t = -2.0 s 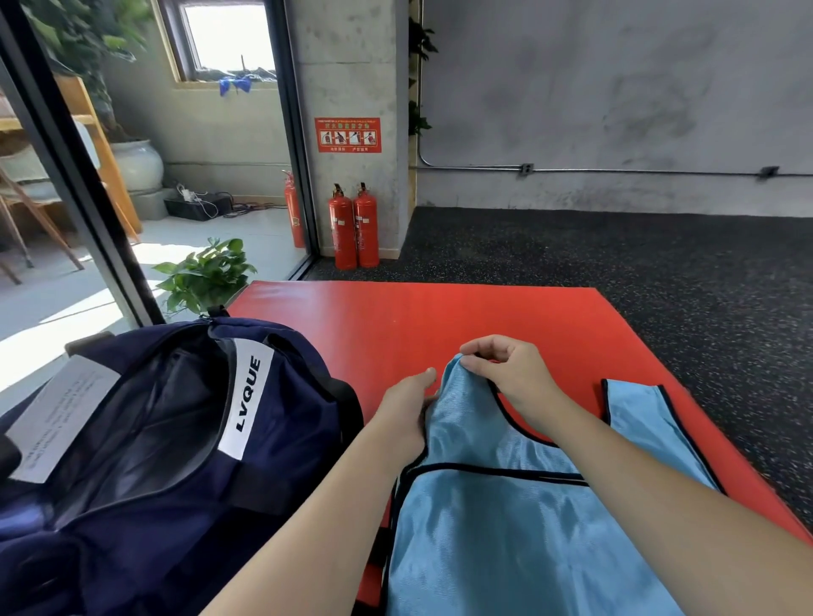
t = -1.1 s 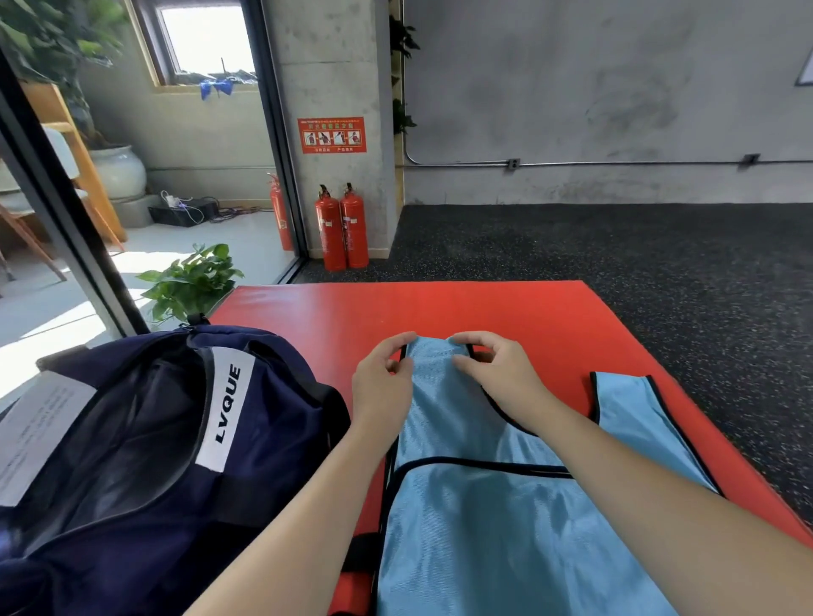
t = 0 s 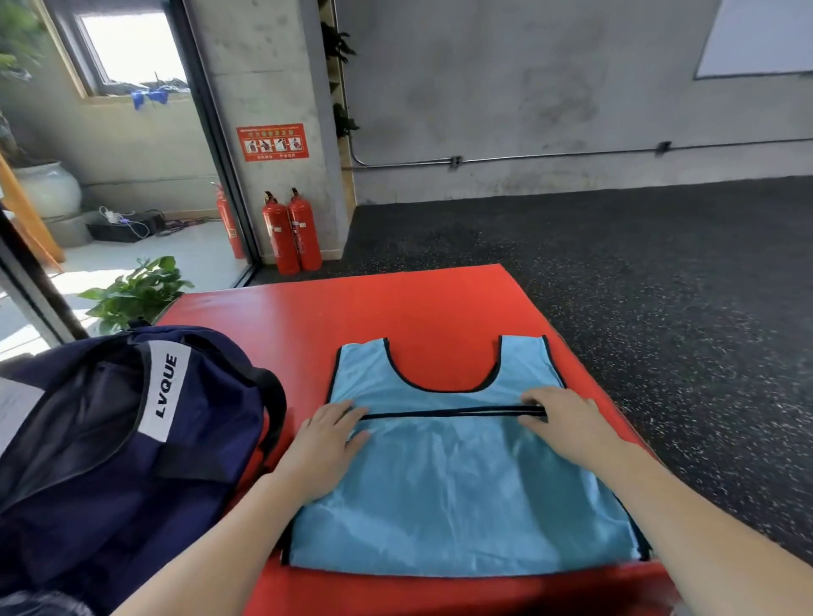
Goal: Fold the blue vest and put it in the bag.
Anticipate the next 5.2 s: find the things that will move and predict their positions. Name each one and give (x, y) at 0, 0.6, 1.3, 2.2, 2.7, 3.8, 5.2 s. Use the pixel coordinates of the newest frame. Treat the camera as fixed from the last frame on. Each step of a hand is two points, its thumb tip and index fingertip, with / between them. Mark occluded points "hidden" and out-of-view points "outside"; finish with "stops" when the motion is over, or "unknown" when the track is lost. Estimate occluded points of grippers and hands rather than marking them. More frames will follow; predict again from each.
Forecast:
light blue vest with black trim: (455, 457) (453, 465) (447, 436) (440, 414) (448, 417) (474, 361) (421, 418)
left hand: (369, 431)/(363, 406) (335, 389)/(334, 392) (330, 368)/(332, 366) (422, 456)/(410, 418) (352, 468)/(336, 445) (404, 373)/(386, 355) (345, 538)/(349, 501)
right hand: (520, 416)/(519, 401) (551, 374)/(547, 368) (542, 354)/(536, 351) (489, 430)/(498, 398) (553, 450)/(555, 419) (535, 453)/(545, 455) (536, 495)/(539, 492)

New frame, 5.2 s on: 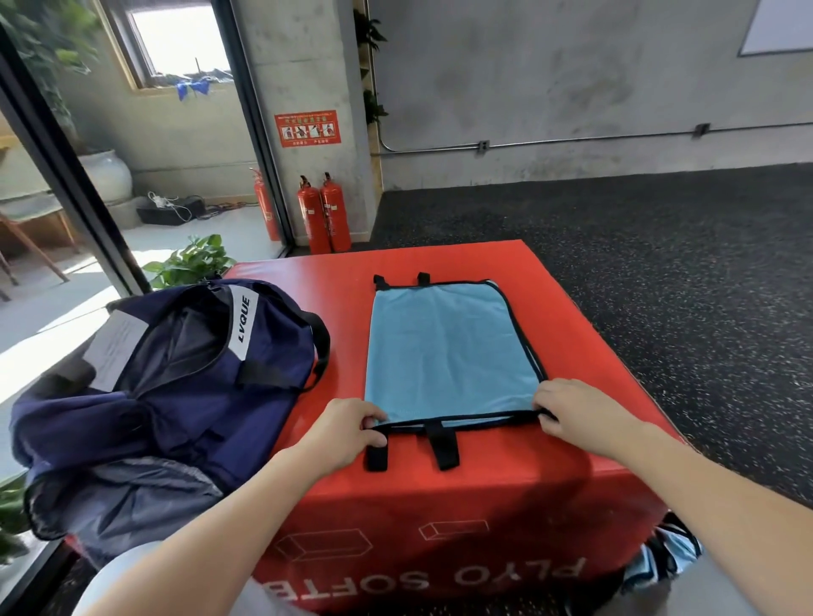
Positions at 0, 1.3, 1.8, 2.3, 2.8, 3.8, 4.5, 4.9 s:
light blue vest with black trim: (445, 352) (453, 386) (447, 388) (445, 384) (444, 389) (430, 399) (432, 375) (422, 379)
left hand: (382, 439)/(385, 415) (379, 337)/(379, 338) (387, 341)/(374, 331) (394, 325)/(383, 312) (393, 335)/(394, 337) (453, 340)/(433, 329) (423, 390)/(425, 371) (410, 453)/(404, 442)
right hand: (539, 415)/(541, 414) (513, 330)/(511, 329) (480, 334)/(477, 326) (423, 341)/(426, 317) (462, 332)/(457, 317) (474, 389)/(492, 389) (477, 418)/(478, 409) (475, 447)/(460, 437)

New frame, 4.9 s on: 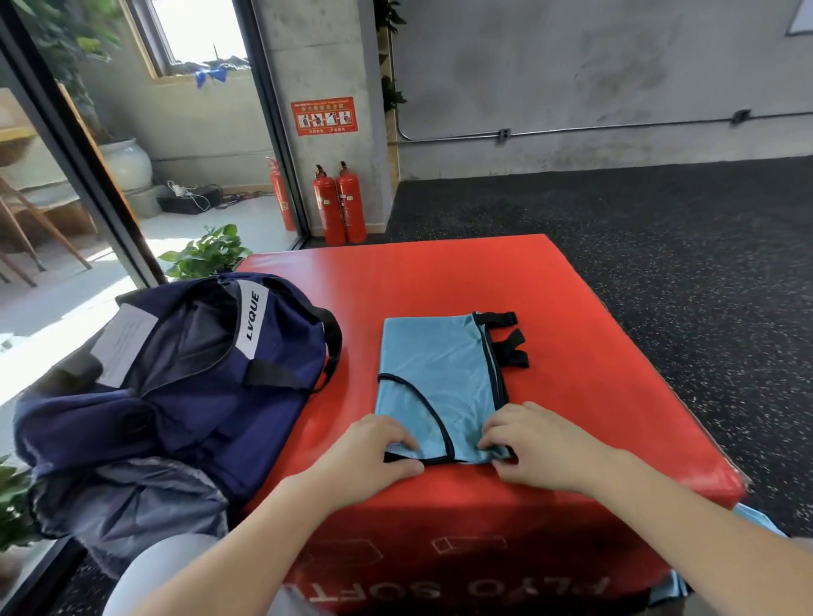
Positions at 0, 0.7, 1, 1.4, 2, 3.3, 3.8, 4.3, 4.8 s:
light blue vest with black trim: (438, 385) (439, 384) (436, 383) (438, 380) (472, 404) (453, 398) (474, 372) (475, 362) (476, 357)
left hand: (424, 466)/(417, 452) (441, 460)/(421, 443) (440, 463)/(420, 440) (429, 457)/(422, 432) (429, 375)/(424, 386) (399, 370)/(404, 350) (439, 399)/(439, 395) (442, 402)/(441, 398) (451, 384)/(444, 390)
right hand: (495, 462)/(478, 448) (491, 458)/(475, 445) (492, 456)/(484, 453) (484, 443)/(489, 445) (500, 365)/(496, 361) (464, 345)/(467, 353) (490, 371)/(493, 355) (462, 420)/(467, 416) (483, 416)/(497, 397)

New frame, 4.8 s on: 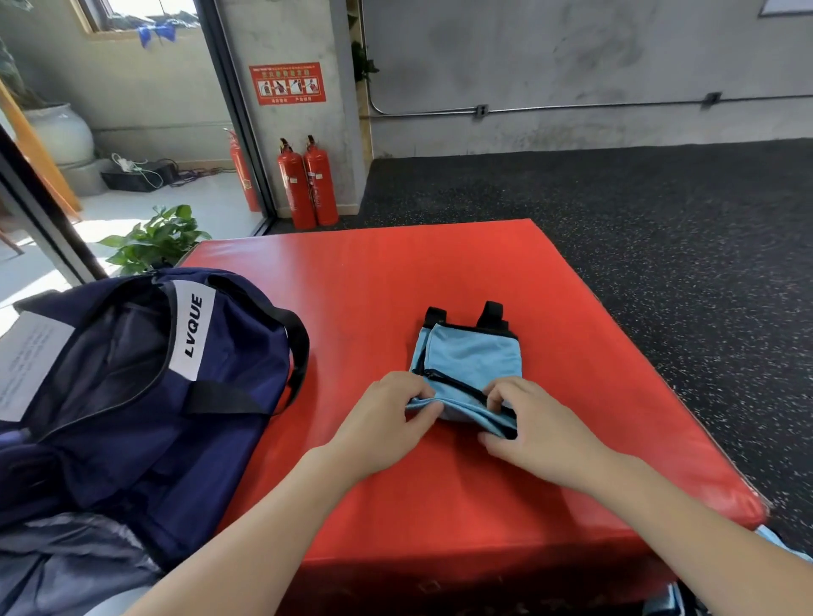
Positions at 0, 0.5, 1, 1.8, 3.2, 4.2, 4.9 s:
light blue vest with black trim: (467, 371) (485, 408) (489, 412) (491, 415) (203, 387) (137, 340) (141, 334)
left hand: (439, 403)/(431, 410) (450, 374)/(447, 378) (437, 384)/(452, 374) (480, 416)/(477, 418) (226, 391)/(205, 335) (128, 351)/(142, 327) (143, 350)/(134, 326)
right hand: (477, 441)/(493, 417) (514, 387)/(518, 392) (508, 378)/(525, 390) (495, 410)/(510, 387) (318, 357)/(315, 360) (195, 348)/(194, 325) (177, 354)/(201, 322)

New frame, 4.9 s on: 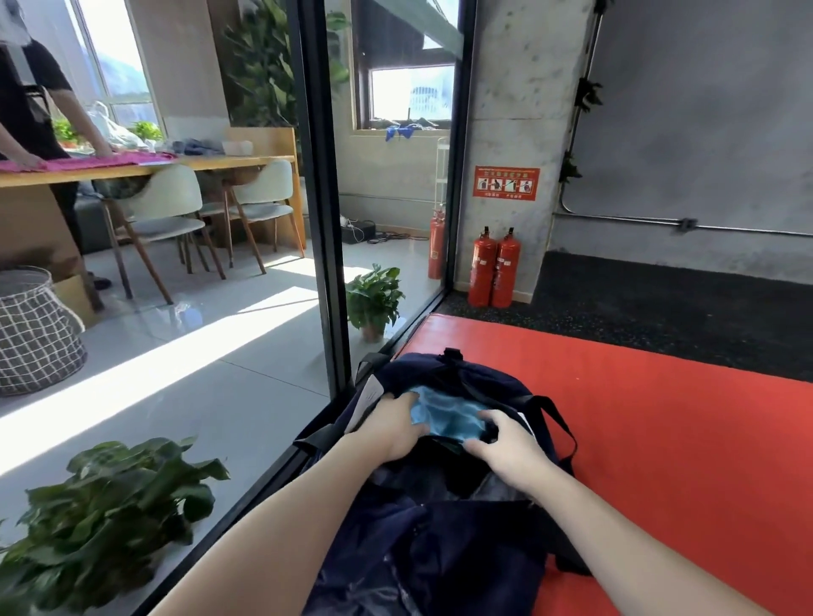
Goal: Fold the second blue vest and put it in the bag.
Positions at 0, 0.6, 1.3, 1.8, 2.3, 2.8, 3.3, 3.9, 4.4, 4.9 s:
left hand: (426, 423)/(414, 393) (720, 512)/(681, 463) unknown
right hand: (464, 442)/(477, 412) (796, 566)/(792, 530) unknown

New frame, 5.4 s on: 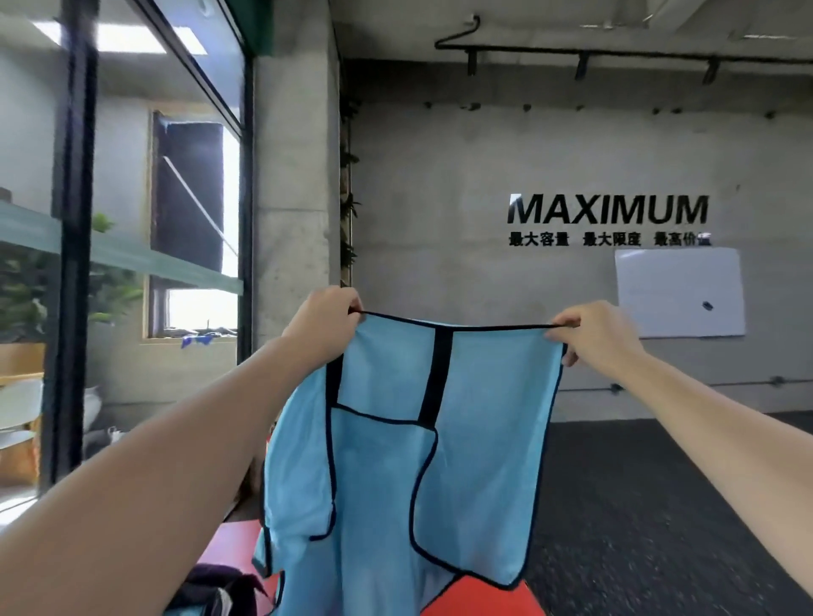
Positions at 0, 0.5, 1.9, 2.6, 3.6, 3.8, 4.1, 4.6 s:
light blue vest with black trim: (406, 464) (399, 524) outside outside (412, 609) (408, 599) (409, 609) outside
left hand: (356, 313)/(356, 319) (341, 394)/(341, 399) outside outside (375, 572)/(371, 563) outside outside outside
right hand: (548, 333)/(549, 336) (493, 407)/(488, 407) (453, 584)/(457, 594) outside outside outside outside outside

